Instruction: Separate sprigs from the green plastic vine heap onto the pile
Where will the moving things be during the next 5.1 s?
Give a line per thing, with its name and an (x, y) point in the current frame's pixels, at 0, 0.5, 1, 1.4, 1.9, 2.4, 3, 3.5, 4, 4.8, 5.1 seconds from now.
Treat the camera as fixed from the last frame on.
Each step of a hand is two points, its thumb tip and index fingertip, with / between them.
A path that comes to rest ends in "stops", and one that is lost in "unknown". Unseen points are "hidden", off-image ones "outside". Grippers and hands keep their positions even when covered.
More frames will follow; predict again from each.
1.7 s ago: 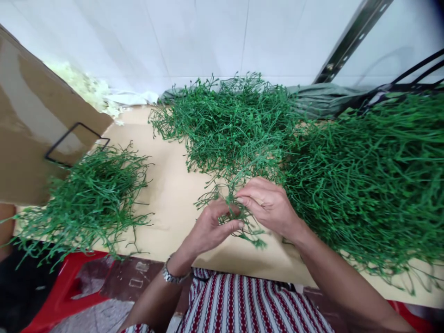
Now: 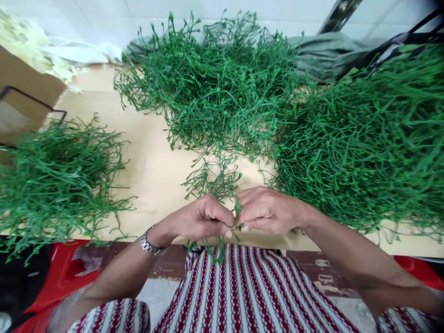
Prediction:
branched green plastic vine stem: (223, 229) (218, 198) (230, 192) (234, 195) (239, 212) (231, 191) (231, 193) (232, 192) (226, 201) (228, 192) (237, 192)
small bunch of green plastic sprigs: hidden (278, 197) (257, 189) (252, 199) (253, 213) (292, 190) (251, 186) (245, 190) (242, 195) (277, 192) (338, 181)
left hand: (235, 235)/(214, 240) (225, 194)/(223, 200) (229, 194)/(237, 176) (244, 198)/(241, 196) (252, 226)/(227, 229) (236, 183)/(229, 196) (238, 190)/(241, 186) (238, 186)/(239, 185) (233, 182)/(230, 186) (227, 176)/(224, 172) (238, 182)/(238, 181)
right hand: (239, 229)/(246, 236) (265, 182)/(258, 191) (243, 192)/(236, 186) (245, 195)/(242, 201) (255, 220)/(271, 225) (280, 178)/(274, 192) (237, 192)/(234, 184) (234, 193)/(235, 194) (232, 196)/(229, 201) (266, 183)/(261, 190) (307, 177)/(295, 177)

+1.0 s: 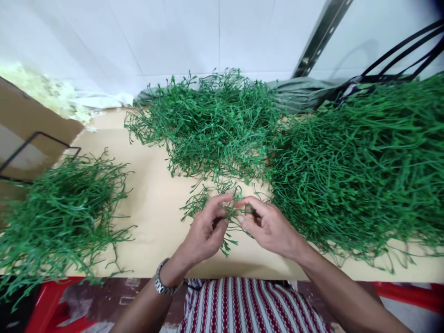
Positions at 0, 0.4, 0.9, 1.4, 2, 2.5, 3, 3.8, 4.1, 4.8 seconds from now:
branched green plastic vine stem: (228, 218) (231, 221) (236, 240) (228, 218) (228, 220) (228, 218) (223, 229) (224, 219) (233, 219) (236, 219)
small bunch of green plastic sprigs: (253, 215) (249, 224) (251, 240) (281, 216) (247, 211) (241, 216) (239, 221) (269, 218) (316, 208) (258, 220)
left hand: (226, 221)/(233, 202) (240, 224)/(238, 222) (249, 254)/(224, 259) (231, 210)/(226, 223) (234, 217)/(236, 213) (233, 213)/(234, 212) (228, 210)/(225, 213) (223, 204)/(220, 199) (233, 209)/(233, 207) (239, 216)/(243, 208)
right hand: (239, 218)/(233, 212) (242, 220)/(240, 227) (254, 248)/(269, 252) (269, 206)/(266, 218) (234, 219)/(231, 210) (231, 219)/(232, 220) (229, 222)/(227, 227) (258, 209)/(256, 216) (290, 205)/(280, 205) (249, 219)/(243, 219)

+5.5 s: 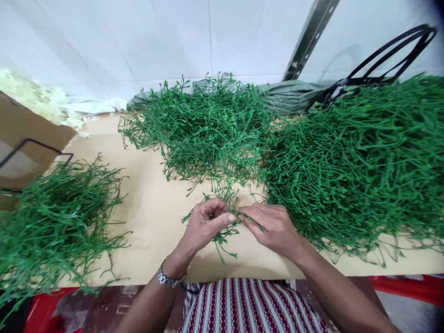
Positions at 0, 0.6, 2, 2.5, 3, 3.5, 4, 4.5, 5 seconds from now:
branched green plastic vine stem: (225, 226) (228, 223) (228, 220) (229, 210) (231, 215) (227, 223) (230, 224) (232, 232) (226, 228)
small bunch of green plastic sprigs: (250, 220) (244, 218) (239, 221) (241, 218) (244, 223) (252, 214) (245, 220) (247, 229) (258, 223)
right hand: (243, 218)/(237, 217) (229, 222)/(242, 225) (235, 223)/(236, 221) (231, 241)/(231, 230) (232, 231)/(239, 233) (240, 213)/(237, 221) (230, 232)/(238, 228) (235, 235)/(238, 238) (244, 233)/(255, 240)

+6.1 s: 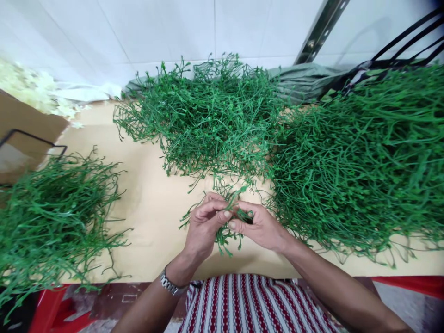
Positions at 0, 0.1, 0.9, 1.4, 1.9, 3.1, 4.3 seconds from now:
branched green plastic vine stem: (225, 222) (227, 222) (226, 225) (228, 219) (244, 222) (248, 221) (246, 230)
small bunch of green plastic sprigs: (245, 216) (244, 216) (244, 217) (286, 210) (289, 215) (266, 214) (273, 226)
left hand: (232, 214)/(230, 213) (234, 215)/(232, 215) (227, 206)/(221, 212) (216, 197)/(219, 195) (254, 216)/(254, 194) (247, 207)/(259, 198) (260, 236)/(253, 213)
right hand: (227, 222)/(227, 222) (226, 223)/(225, 222) (226, 223)/(230, 226) (271, 200)/(269, 211) (271, 197)/(265, 205) (252, 216)/(247, 209) (252, 231)/(252, 228)

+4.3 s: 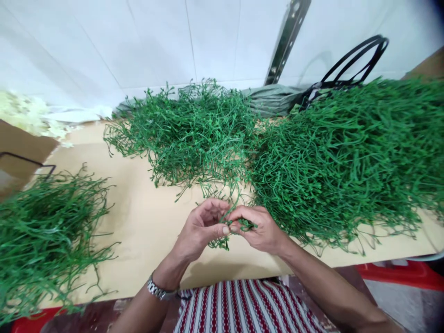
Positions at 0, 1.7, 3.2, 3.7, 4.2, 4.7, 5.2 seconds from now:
branched green plastic vine stem: (222, 229) (231, 216) hidden hidden hidden (216, 220) (213, 226)
small bunch of green plastic sprigs: (246, 224) (286, 198) hidden hidden (270, 199) (236, 217) (235, 228)
left hand: (232, 232)/(228, 214) (234, 209)/(231, 213) unknown
right hand: (228, 229)/(228, 228) (271, 187)/(268, 191) unknown

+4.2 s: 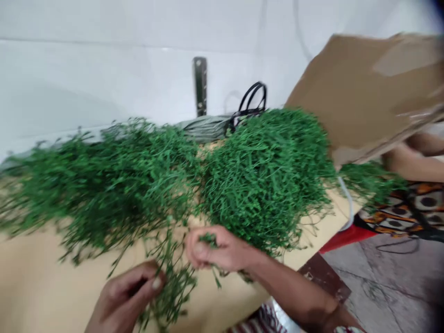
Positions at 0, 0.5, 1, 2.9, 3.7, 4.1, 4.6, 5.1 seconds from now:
branched green plastic vine stem: hidden (154, 300) (154, 309) (172, 284) (147, 322) (143, 328) (132, 322) (140, 324)
small bunch of green plastic sprigs: (210, 246) (178, 284) (184, 295) (190, 313) (177, 304) (175, 310) (188, 271) (173, 302)
right hand: (183, 263)/(195, 262) (173, 282)/(163, 279) (189, 278)/(162, 281) (192, 331)/(199, 307) (157, 312)/(171, 307) (152, 330)/(162, 329) (172, 268)/(176, 276) (152, 317)/(146, 316)

